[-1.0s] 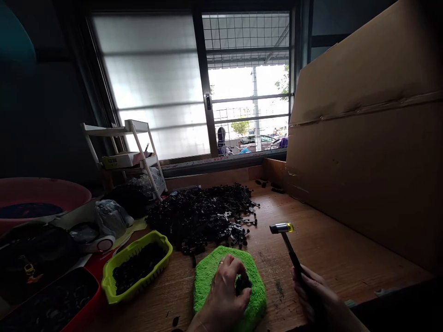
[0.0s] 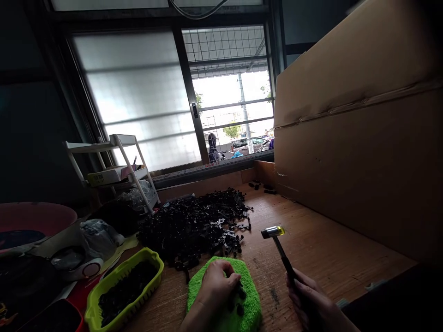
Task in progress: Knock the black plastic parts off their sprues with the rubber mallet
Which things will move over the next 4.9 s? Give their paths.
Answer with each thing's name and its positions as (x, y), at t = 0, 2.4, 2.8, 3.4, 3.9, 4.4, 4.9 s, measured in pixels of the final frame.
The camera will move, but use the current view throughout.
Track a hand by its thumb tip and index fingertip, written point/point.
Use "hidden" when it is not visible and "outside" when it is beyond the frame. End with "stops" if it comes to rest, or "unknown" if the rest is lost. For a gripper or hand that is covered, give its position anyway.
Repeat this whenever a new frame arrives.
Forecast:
rubber mallet with yellow and black head: (285, 261) hidden (278, 272) (285, 266) stops
black plastic sprue with parts: (186, 274) (173, 299) (170, 294) (194, 282) (222, 272) (226, 272) (225, 274)
left hand: (235, 274)/(234, 281) (162, 312)/(174, 300) (158, 303)/(168, 293) (194, 279)/(189, 275) (223, 275)/(221, 265) (229, 272)/(224, 264) (229, 274)/(224, 266)

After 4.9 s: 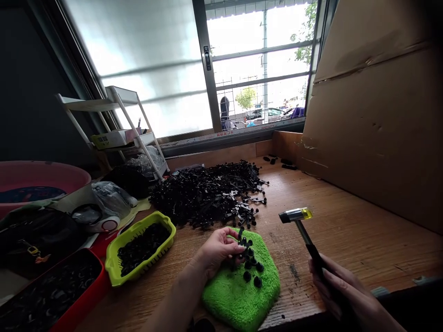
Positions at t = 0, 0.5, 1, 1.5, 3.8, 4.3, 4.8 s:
rubber mallet with yellow and black head: (311, 248) (312, 249) (312, 252) (280, 272) (299, 246) (284, 253) (293, 238)
right hand: (324, 268)/(313, 266) (325, 269)/(313, 268) (324, 270)/(318, 283) (305, 287)/(301, 293) (308, 268)/(294, 256) (295, 264)/(295, 275) (299, 258)/(300, 270)

